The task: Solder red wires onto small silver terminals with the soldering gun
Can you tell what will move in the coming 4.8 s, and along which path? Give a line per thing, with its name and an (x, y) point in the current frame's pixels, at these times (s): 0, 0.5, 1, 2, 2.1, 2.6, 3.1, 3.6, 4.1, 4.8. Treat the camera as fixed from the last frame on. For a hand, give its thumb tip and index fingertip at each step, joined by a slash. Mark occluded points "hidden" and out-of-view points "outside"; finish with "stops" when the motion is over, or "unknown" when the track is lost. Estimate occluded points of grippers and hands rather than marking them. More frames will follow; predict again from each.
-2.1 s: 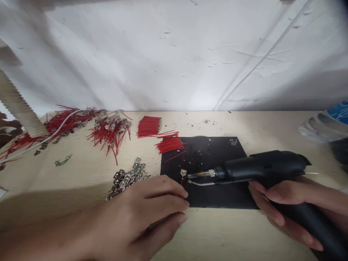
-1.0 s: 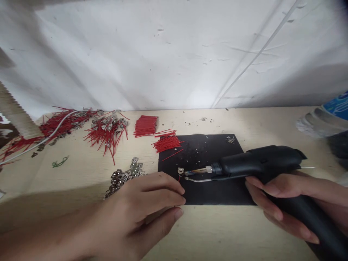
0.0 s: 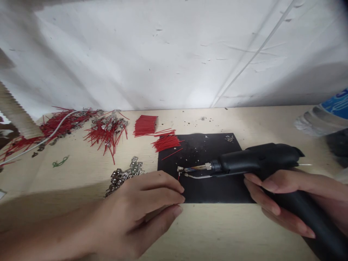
black soldering gun: (266, 160) (271, 157) (272, 157) stops
small silver terminal: (180, 169) (171, 165) hidden hidden hidden hidden hidden hidden hidden hidden
short red wire: (178, 178) (169, 175) hidden hidden hidden hidden hidden hidden hidden hidden
short red wire: (172, 154) (172, 154) (172, 154) (172, 154) (172, 154) (172, 154) (172, 154) (172, 154) (172, 154) (165, 159)
left hand: (175, 206)/(188, 212) (167, 200)/(178, 197) (131, 152)/(129, 159) unknown
right hand: (253, 179)/(271, 202) (252, 171)/(252, 182) (256, 175)/(255, 178) unknown

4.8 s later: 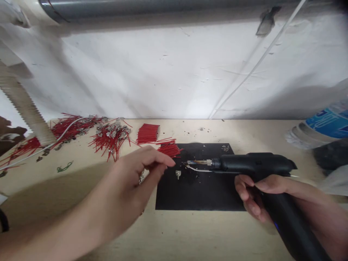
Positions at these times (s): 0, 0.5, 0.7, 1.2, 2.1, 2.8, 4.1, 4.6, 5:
black soldering gun: (264, 167) (259, 171) (258, 170) (256, 170) (255, 171) (255, 170) hidden hidden hidden
short red wire: (167, 167) (177, 199) (175, 192) (175, 192) (178, 182) stops
left hand: (164, 163)/(174, 170) (174, 223)/(186, 231) (170, 225)/(189, 238) (178, 218)/(192, 232) (183, 208)/(194, 217) (182, 210)/(194, 219) (181, 207)/(193, 216) stops
right hand: (254, 186)/(245, 191) (246, 190)/(253, 204) (245, 190)/(252, 201) (245, 190)/(251, 207) (242, 186)/(247, 208) (242, 185)/(247, 210) unknown

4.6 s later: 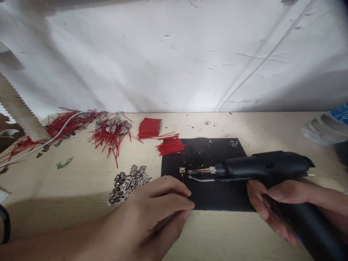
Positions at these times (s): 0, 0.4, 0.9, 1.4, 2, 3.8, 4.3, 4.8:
left hand: (184, 205)/(199, 217) (184, 206)/(199, 218) (183, 213)/(198, 222) (133, 144)/(136, 149) (132, 165)/(127, 176) unknown

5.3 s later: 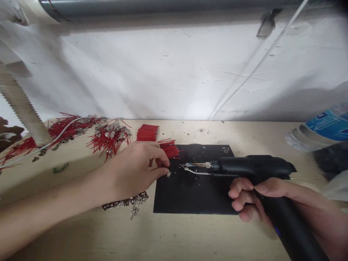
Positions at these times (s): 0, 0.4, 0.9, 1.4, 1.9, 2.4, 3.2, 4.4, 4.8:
black soldering gun: (262, 169) (262, 169) (262, 169) (262, 170) (262, 170) (262, 170) (256, 168) (248, 168) (247, 169)
small silver terminal: (169, 174) (168, 176) (174, 173) (174, 179) (173, 176) stops
short red wire: hidden hidden hidden hidden hidden hidden (173, 193) (172, 189) (172, 186)
left hand: (165, 166)/(166, 173) (161, 175)/(162, 182) (169, 171)/(170, 180) (171, 173)/(171, 182) (165, 158)/(167, 163) (164, 150)/(163, 161) (183, 239)/(186, 229) (179, 226)/(183, 227) (180, 212)/(186, 216)
right hand: (249, 183)/(232, 192) (249, 184)/(233, 192) (249, 182)/(238, 191) (249, 182)/(238, 191) (248, 182)/(238, 190) (249, 184)/(241, 190) (247, 190)/(240, 206) (234, 185)/(246, 206) (235, 185)/(244, 205)

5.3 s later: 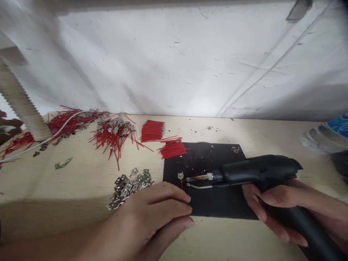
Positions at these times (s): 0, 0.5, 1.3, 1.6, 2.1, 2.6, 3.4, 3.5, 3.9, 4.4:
right hand: (250, 188)/(260, 212) (251, 189)/(260, 213) (253, 188)/(263, 213) (252, 188)/(262, 211) (253, 190)/(262, 209) (253, 187)/(263, 215) (254, 187)/(263, 210) (254, 187)/(264, 209) (258, 188)/(265, 207) (260, 188)/(261, 200)

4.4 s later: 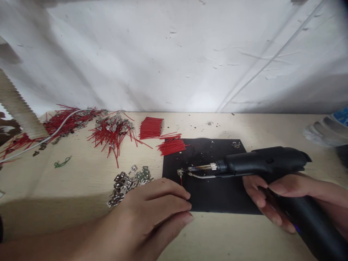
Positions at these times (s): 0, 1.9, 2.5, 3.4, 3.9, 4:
black soldering gun: (272, 164) (281, 165) (284, 164) (284, 166) (287, 173) (291, 174)
short red wire: hidden hidden hidden hidden (173, 159) (168, 173)
left hand: (190, 210)/(196, 213) (154, 175)/(177, 182) (169, 147)/(169, 154) (170, 148)/(167, 156) (167, 158)/(170, 164) (158, 172)/(171, 171)
right hand: (262, 183)/(262, 194) (270, 182)/(256, 189) (264, 180)/(266, 192) (266, 182)/(257, 197) (274, 198)/(275, 210) (277, 200)/(278, 211)

